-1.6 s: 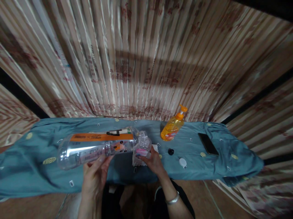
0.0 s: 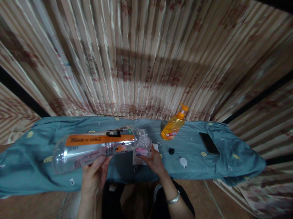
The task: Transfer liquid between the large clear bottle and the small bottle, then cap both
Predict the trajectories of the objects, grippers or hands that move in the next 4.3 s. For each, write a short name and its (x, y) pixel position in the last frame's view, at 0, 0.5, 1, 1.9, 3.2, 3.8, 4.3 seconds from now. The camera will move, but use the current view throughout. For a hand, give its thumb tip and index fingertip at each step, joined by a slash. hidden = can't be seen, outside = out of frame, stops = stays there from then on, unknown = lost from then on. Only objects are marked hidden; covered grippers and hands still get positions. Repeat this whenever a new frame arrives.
right hand: (139, 155)/(143, 145) (140, 155)/(143, 145) (140, 155)/(143, 145) (139, 155)/(143, 145) (139, 155)/(143, 145) (139, 156)/(145, 139) (139, 155)/(143, 142)

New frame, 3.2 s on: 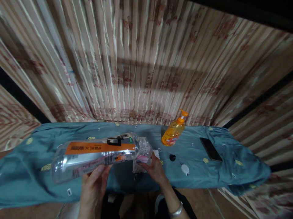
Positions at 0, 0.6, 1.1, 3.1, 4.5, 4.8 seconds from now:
right hand: (139, 162)/(143, 151) (139, 163)/(146, 145) (140, 161)/(144, 148) stops

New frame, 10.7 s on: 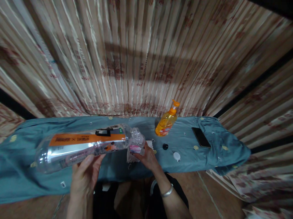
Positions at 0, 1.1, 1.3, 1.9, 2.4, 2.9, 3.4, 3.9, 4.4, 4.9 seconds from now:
left hand: (95, 150)/(90, 151) (96, 151)/(88, 154) (95, 151)/(88, 151) (94, 149)/(88, 149) (94, 149)/(87, 150) (93, 150)/(86, 148) (96, 151)/(89, 145) (97, 151)/(87, 150) (94, 152)/(86, 154) (94, 153)/(85, 154)

